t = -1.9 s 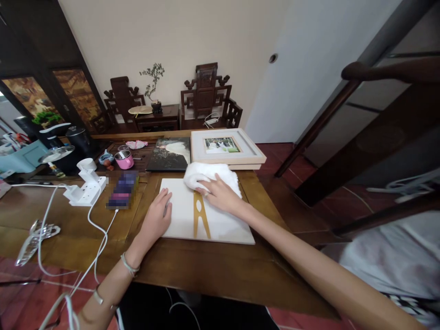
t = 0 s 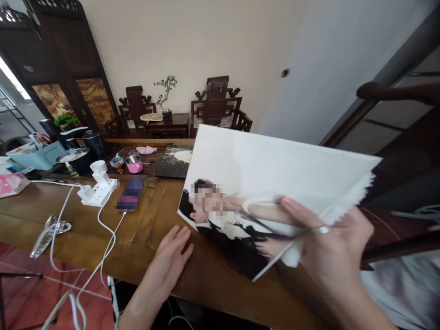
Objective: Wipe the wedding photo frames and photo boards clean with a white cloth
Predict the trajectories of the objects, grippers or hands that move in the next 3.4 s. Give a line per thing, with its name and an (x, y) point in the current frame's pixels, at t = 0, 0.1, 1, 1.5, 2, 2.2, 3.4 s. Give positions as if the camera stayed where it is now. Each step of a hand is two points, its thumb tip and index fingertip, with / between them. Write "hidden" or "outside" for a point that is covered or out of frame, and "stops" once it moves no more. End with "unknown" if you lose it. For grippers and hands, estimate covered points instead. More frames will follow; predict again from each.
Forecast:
white cloth: (323, 220) (314, 229) (242, 219) (249, 229) stops
white wedding photo board: (265, 197) (255, 200) (178, 161) (178, 154) (171, 148) (171, 149) (169, 159)
dark wedding photo board: (177, 161) (177, 161) (177, 161) (177, 161) (177, 161) (175, 163) (161, 204)
left hand: (188, 229)/(184, 218) (193, 232)/(195, 222) (159, 180)/(161, 170) (169, 162)/(168, 156) (173, 177)/(174, 176) (172, 174)/(172, 173) (159, 247)/(149, 249)
right hand: (287, 195)/(295, 189) (287, 190)/(292, 184) (239, 239)/(236, 239) (193, 167)/(181, 159) (195, 159)/(183, 155) (195, 160)/(185, 158) (181, 164)/(174, 163)

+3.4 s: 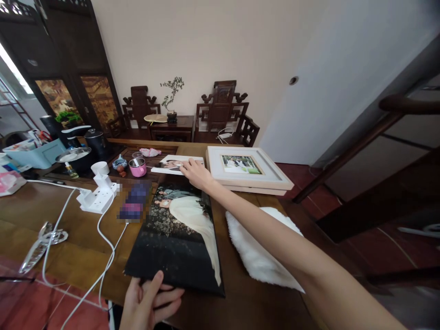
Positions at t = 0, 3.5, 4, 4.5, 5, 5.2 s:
white cloth: (265, 246) (268, 209) (265, 238) (243, 212) (241, 208) (232, 202)
white wedding photo board: (177, 165) (188, 167) stops
dark wedding photo board: (180, 229) hidden (215, 251) (227, 229) (230, 224) (230, 224)
right hand: (190, 172)/(182, 169) (270, 235)/(266, 240) (260, 264)/(241, 255) (244, 240)/(220, 227) (237, 233)/(215, 220) (226, 222)/(210, 212)

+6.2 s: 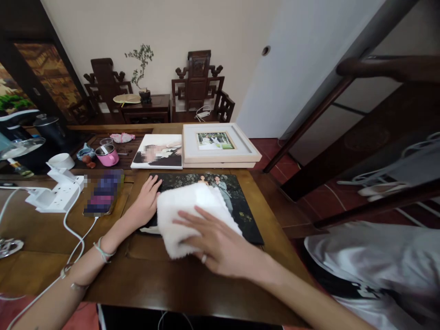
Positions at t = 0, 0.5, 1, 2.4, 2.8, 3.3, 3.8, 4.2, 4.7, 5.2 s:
white cloth: (194, 216) (204, 195) (199, 181) (213, 218) (187, 185) (204, 177) (229, 222) (232, 178) (244, 235) (227, 197)
right hand: (203, 254)/(181, 252) (201, 223)/(183, 215) (193, 202)/(179, 197) (217, 250)/(203, 253) (172, 187)/(167, 191) (195, 183)/(193, 188) (233, 250)/(222, 256) (229, 193)/(223, 195) (251, 269)/(244, 277) (225, 220)/(213, 220)

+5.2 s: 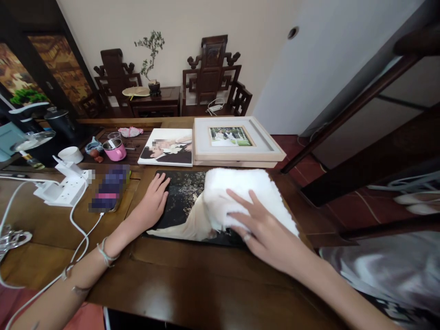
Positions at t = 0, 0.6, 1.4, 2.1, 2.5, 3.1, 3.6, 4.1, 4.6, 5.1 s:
white cloth: (244, 199) (230, 183) (210, 201) (200, 194) (207, 203) (199, 179) (251, 242) (247, 173) (262, 251) (248, 185)
left hand: (167, 192)/(171, 180) (167, 193)/(172, 180) (167, 192)/(171, 179) (161, 180)/(164, 171) (170, 191)/(171, 179) (171, 195)/(173, 179) stops
right hand: (240, 225)/(226, 224) (220, 202)/(208, 199) (203, 228)/(186, 226) (193, 225)/(176, 218) (209, 228)/(197, 234) (185, 181)/(178, 181) (259, 280)/(248, 288) (247, 190)/(248, 196) (278, 294)/(273, 306) (245, 210)/(236, 210)

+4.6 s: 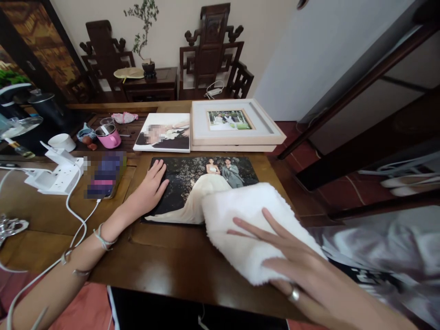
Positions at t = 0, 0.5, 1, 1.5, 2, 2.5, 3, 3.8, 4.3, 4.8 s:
white cloth: (256, 231) (245, 169) (237, 188) (233, 200) (223, 160) (214, 221) (207, 167) (200, 163) (218, 197) (182, 202)
left hand: (168, 182)/(169, 166) (168, 181)/(169, 166) (168, 182)/(169, 166) (168, 182)/(168, 166) (168, 182)/(168, 166) (167, 181)/(168, 166) (165, 180)/(168, 166) (165, 180)/(168, 166) (165, 181)/(168, 166) (154, 165)/(160, 157)
right hand: (269, 269)/(264, 279) (241, 193)/(232, 194) (239, 216)/(229, 219) (233, 232)/(217, 233) (216, 179)/(205, 179) (217, 259)/(196, 257) (198, 192)/(186, 187) (190, 182)/(179, 177) (217, 227)/(198, 224) (179, 241)/(163, 237)

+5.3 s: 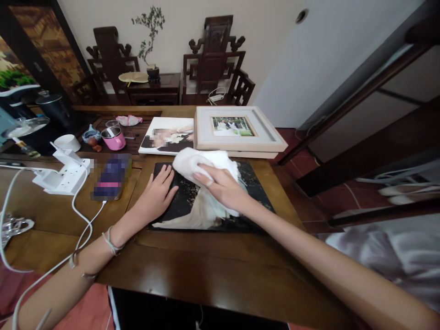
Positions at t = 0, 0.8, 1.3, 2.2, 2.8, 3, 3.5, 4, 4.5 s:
white cloth: (206, 171) (259, 209) (251, 165) (254, 180) (263, 235) (249, 207) (249, 191) (236, 185) (240, 213)
right hand: (193, 174)/(186, 174) (258, 241)/(250, 245) (245, 185)/(236, 185) (253, 203)/(248, 206) (272, 272)/(264, 281) (255, 239)/(244, 241) (244, 220)/(232, 221) (234, 209)/(224, 210) (237, 245)/(220, 246)

